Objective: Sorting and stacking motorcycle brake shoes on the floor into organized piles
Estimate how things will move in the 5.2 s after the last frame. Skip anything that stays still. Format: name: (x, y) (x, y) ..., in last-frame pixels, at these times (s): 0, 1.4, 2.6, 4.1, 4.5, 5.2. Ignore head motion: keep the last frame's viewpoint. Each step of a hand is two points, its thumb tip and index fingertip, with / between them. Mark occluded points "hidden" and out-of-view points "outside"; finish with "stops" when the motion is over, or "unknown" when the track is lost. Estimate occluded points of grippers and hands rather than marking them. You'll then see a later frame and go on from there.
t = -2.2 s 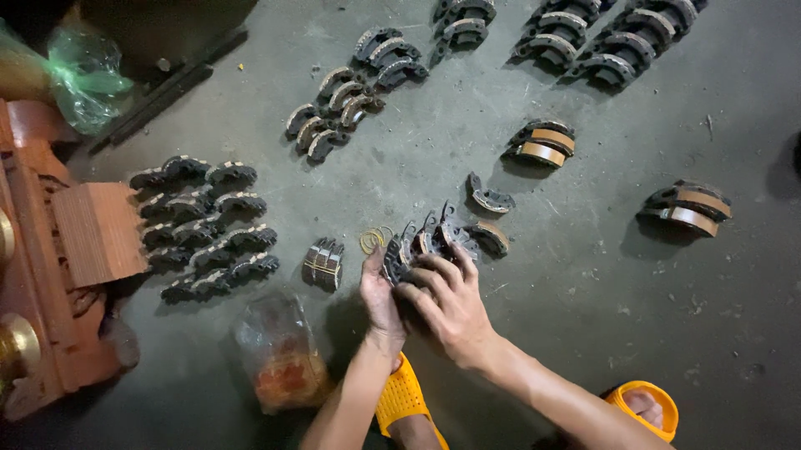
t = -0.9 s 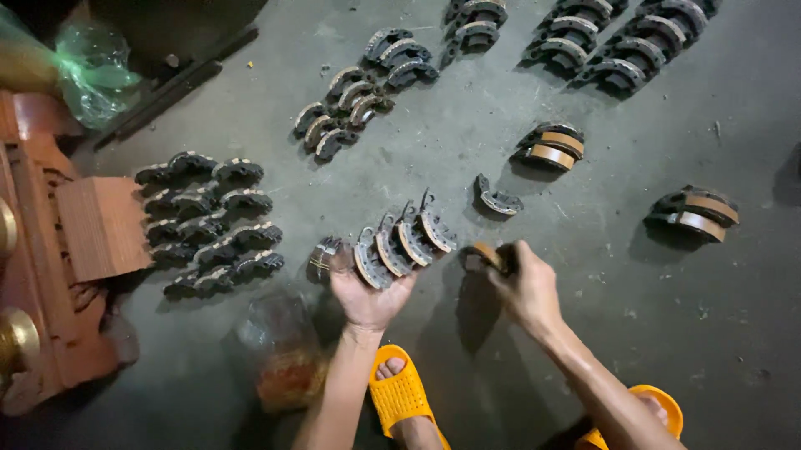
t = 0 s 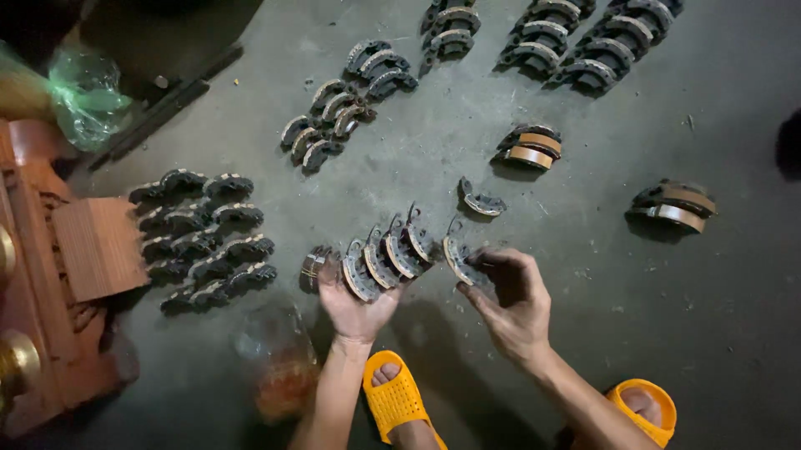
curved grey brake shoe: (357, 275) (356, 278) (357, 283) (400, 278) (389, 278) (393, 259)
curved grey brake shoe: (378, 262) (377, 267) (378, 271) (418, 266) (409, 263) (458, 254)
curved grey brake shoe: (399, 251) (396, 257) (394, 262) (437, 257) (524, 213) (536, 211)
curved grey brake shoe: (421, 239) (418, 246) (416, 249) (455, 254) (475, 230) (475, 230)
curved grey brake shoe: (459, 260) (483, 245) hidden (490, 223) stops
curved grey brake shoe: (479, 201) (479, 201) (464, 234) (510, 218) stops
left hand: (335, 250)/(356, 234) (333, 252)/(361, 235) (337, 267)/(372, 239) (408, 271)/(415, 250) (387, 267)/(425, 227) (422, 261)/(418, 263)
right hand: (456, 289)/(486, 257) (482, 258)/(490, 239) (466, 245)/(474, 231) (447, 274)/(447, 241) (516, 238)/(516, 226) (475, 261)/(464, 244)

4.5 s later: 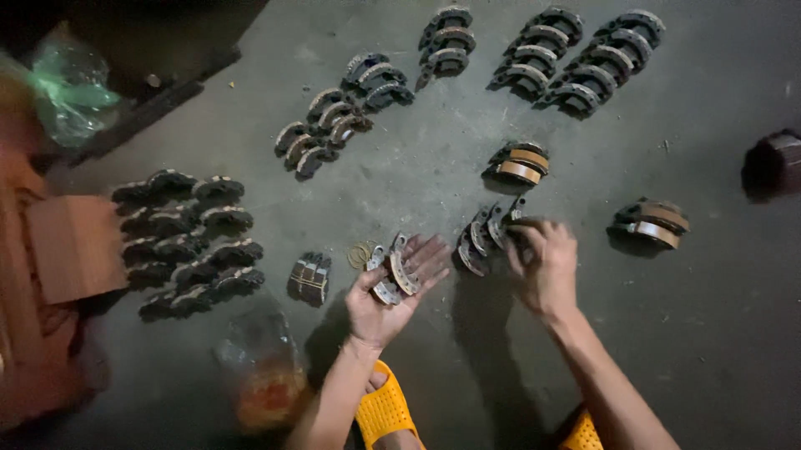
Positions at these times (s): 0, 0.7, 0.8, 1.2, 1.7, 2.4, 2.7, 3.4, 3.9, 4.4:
curved grey brake shoe: (382, 283) (383, 264) (392, 265) (414, 264) (422, 267) (419, 269) (416, 271) (391, 261) (391, 264) (405, 277)
curved grey brake shoe: (402, 267) (448, 260) (452, 260) (455, 261) (458, 264) (456, 266) (454, 266) (424, 240) (407, 223) (407, 223)
curved grey brake shoe: (468, 254) (468, 254) (468, 254) (468, 254) (468, 254) (468, 254) (468, 254) (465, 258) (463, 261) (451, 256)
left hand: (380, 271)/(418, 233) (412, 266)/(408, 269) (411, 265)/(411, 254) (421, 276)/(412, 259) (429, 277)/(418, 260) (425, 279)/(410, 261) (417, 288)/(404, 269) (416, 262)/(405, 255) (394, 269)/(389, 253) (405, 279)/(403, 263)
right hand: (504, 246)/(505, 234) (464, 268)/(454, 251) (468, 265)/(454, 250) (473, 265)/(458, 251) (474, 265)/(456, 251) (472, 267)/(455, 250) (471, 267)/(456, 252) (432, 258)/(432, 238) (480, 284)/(473, 268) (445, 274)/(451, 249)

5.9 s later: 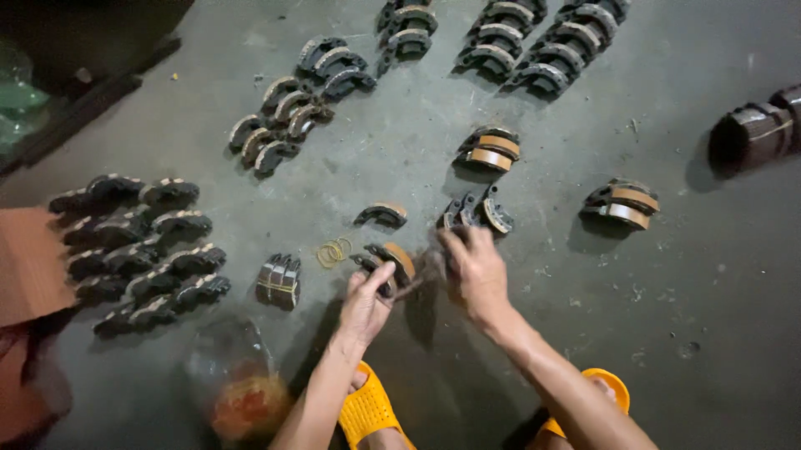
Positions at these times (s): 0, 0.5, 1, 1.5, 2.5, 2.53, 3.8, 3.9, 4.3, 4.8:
curved grey brake shoe: (373, 270) (353, 266) (361, 277) (365, 281) (365, 292) (365, 292) (367, 290) (368, 290) (361, 286) (334, 284)
curved grey brake shoe: (397, 259) (370, 256) (385, 267) (388, 273) (390, 278) (390, 278) (391, 277) (392, 277) (383, 276) (355, 265)
curved grey brake shoe: (451, 219) (445, 237) (408, 259) (409, 264) (412, 268) (411, 268) (414, 269) (414, 269) (417, 260) hidden
left hand: (390, 266)/(386, 263) (377, 261)/(367, 264) (393, 272)/(381, 266) (393, 278)/(383, 270) (325, 258)/(379, 263) (325, 260)/(377, 265) (334, 264)/(373, 264) (337, 259)/(376, 262) (373, 264)/(377, 269) (316, 259)/(338, 250)
right hand: (447, 253)/(441, 234) (449, 272)/(454, 238) (416, 263)/(414, 246) (413, 266)/(412, 254) (429, 257)/(417, 262) (430, 257)/(418, 263) (432, 257)/(418, 261) (431, 257)/(416, 258) (422, 265)/(424, 256) (386, 215)/(382, 202)

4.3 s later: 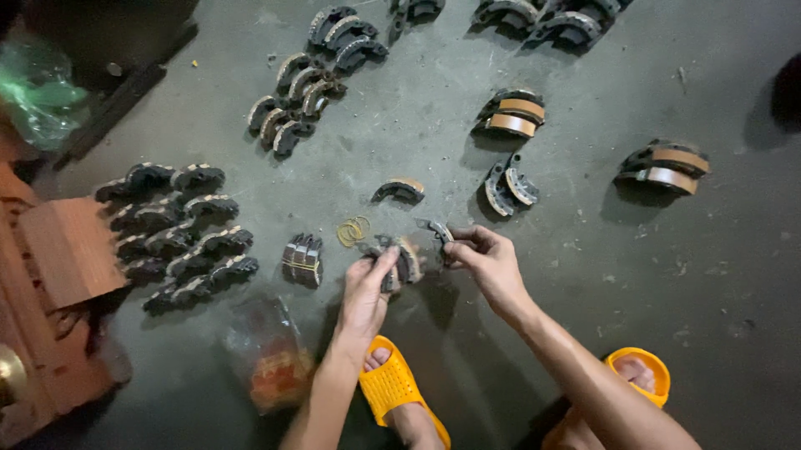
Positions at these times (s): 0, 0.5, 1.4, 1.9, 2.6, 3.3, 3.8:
curved grey brake shoe: (384, 267) (358, 265) (379, 269) (379, 268) (372, 267) (357, 272) (370, 278)
curved grey brake shoe: (399, 190) (389, 192) (421, 228) (417, 231) (401, 230) (385, 229) (405, 238)
curved grey brake shoe: (521, 184) (521, 184) (521, 184) (521, 184) (521, 184) (517, 182) (445, 224)
curved grey brake shoe: (405, 257) (378, 247) (401, 247) (399, 247) (386, 246) (369, 248) (385, 254)
left hand: (395, 246)/(400, 250) (340, 241)/(362, 232) (371, 243)/(379, 243) (373, 241)/(377, 245) (313, 245)/(372, 241) (323, 233)/(347, 225) (339, 237)/(368, 227)
right hand: (447, 246)/(450, 236) (411, 195)/(408, 182) (425, 261)/(433, 231) (425, 262)/(433, 232) (373, 297)/(385, 272) (517, 205)/(524, 178) (466, 230)/(449, 215)

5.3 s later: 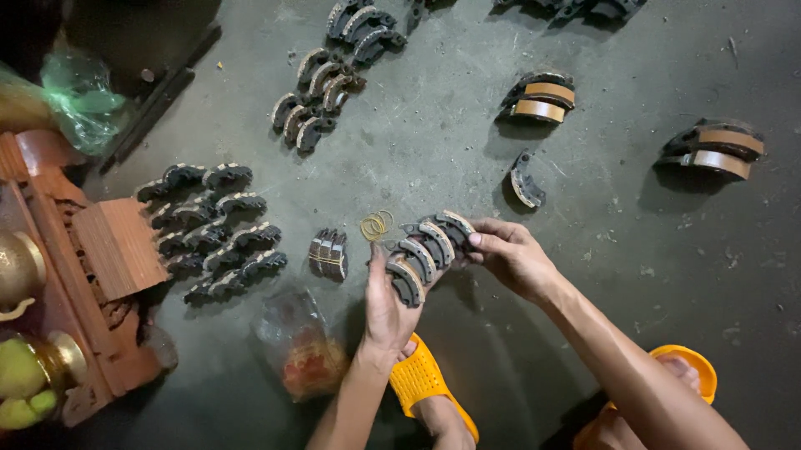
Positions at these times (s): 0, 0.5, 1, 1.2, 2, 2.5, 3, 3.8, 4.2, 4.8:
curved grey brake shoe: (404, 281) (400, 278) (392, 276) (396, 278) (401, 279) (393, 277) (400, 282) (401, 284) (396, 281) (422, 281)
curved grey brake shoe: (436, 244) (428, 242) (419, 237) (424, 239) (430, 243) (420, 238) (432, 242) (434, 244) (429, 240) (451, 241)
curved grey brake shoe: (457, 230) (461, 182) stops
curved grey brake shoe: (418, 260) (411, 257) (402, 254) (406, 256) (413, 257) (403, 254) (412, 259) (414, 261) (409, 257) (431, 260)
curved grey brake shoe: hidden hidden (473, 232) (472, 217) (460, 219) (458, 207) stops
curved grey brake shoe: (524, 183) (524, 183) (524, 183) (524, 183) (524, 183) (525, 184) (469, 220) (484, 201) (465, 161) (483, 165)
left hand: (373, 242)/(408, 229) (369, 240)/(409, 223) (357, 236)/(385, 221) (367, 238)/(390, 225) (374, 241)/(397, 231) (366, 240)/(392, 224) (368, 245)/(397, 232) (374, 246)/(403, 229) (360, 248)/(402, 231) (430, 260)/(443, 258)
right hand: (470, 237)/(457, 230) (467, 196)/(472, 181) (481, 253)/(497, 231) (467, 226)/(481, 208) (456, 231)/(463, 205) (523, 210)/(530, 172) (493, 220)/(480, 203) (477, 211)/(492, 186) (467, 164)/(476, 158) (461, 247)/(459, 234)

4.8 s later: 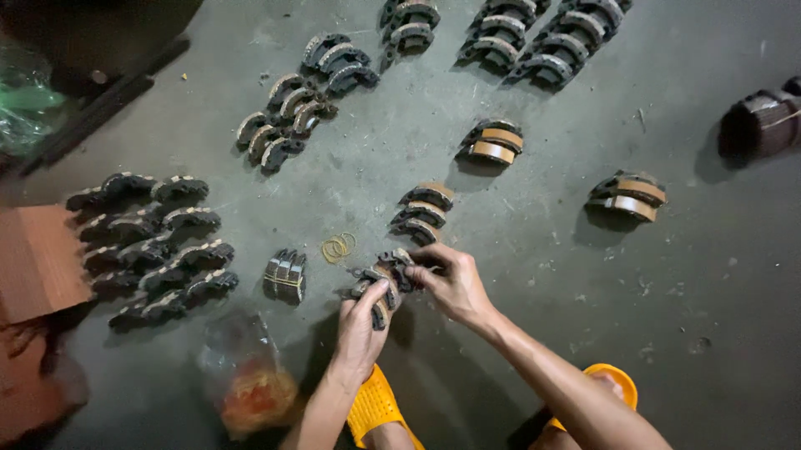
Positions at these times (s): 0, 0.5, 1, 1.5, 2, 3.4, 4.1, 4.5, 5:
curved grey brake shoe: (373, 306) (358, 300) (396, 291) (431, 314) (433, 319) hidden hidden hidden hidden
curved grey brake shoe: (400, 266) (467, 228) stops
curved grey brake shoe: (382, 285) (369, 277) (418, 283) (438, 305) (431, 311) stops
brake shoe with shiny tan lining: (491, 151) (491, 151) (491, 151) (491, 151) (479, 170) (349, 310) (344, 289) (369, 279) (369, 284)
brake shoe with orange-tan lining: (499, 138) (499, 138) (499, 138) (499, 138) (484, 157) (365, 301) (365, 289) (400, 270) (416, 268)
dark curved brake shoe: (502, 125) (502, 125) (502, 125) (502, 125) hidden (399, 296) (420, 261) (418, 268) (437, 263)
left hand: (381, 285)/(393, 283) (367, 275)/(378, 253) (414, 279)/(426, 245) (394, 273)/(375, 254) (419, 262)/(410, 246) (354, 279)/(369, 268) (374, 274)/(371, 265) (400, 283)/(393, 281) (333, 263)/(368, 250)
right hand: (410, 272)/(409, 259) (477, 231)/(479, 213) (408, 320)/(407, 280) (464, 312)/(462, 291) (498, 152)/(506, 133) (401, 316)/(409, 270) (449, 269)/(433, 258) (405, 305)/(420, 262) (423, 279)/(434, 254)

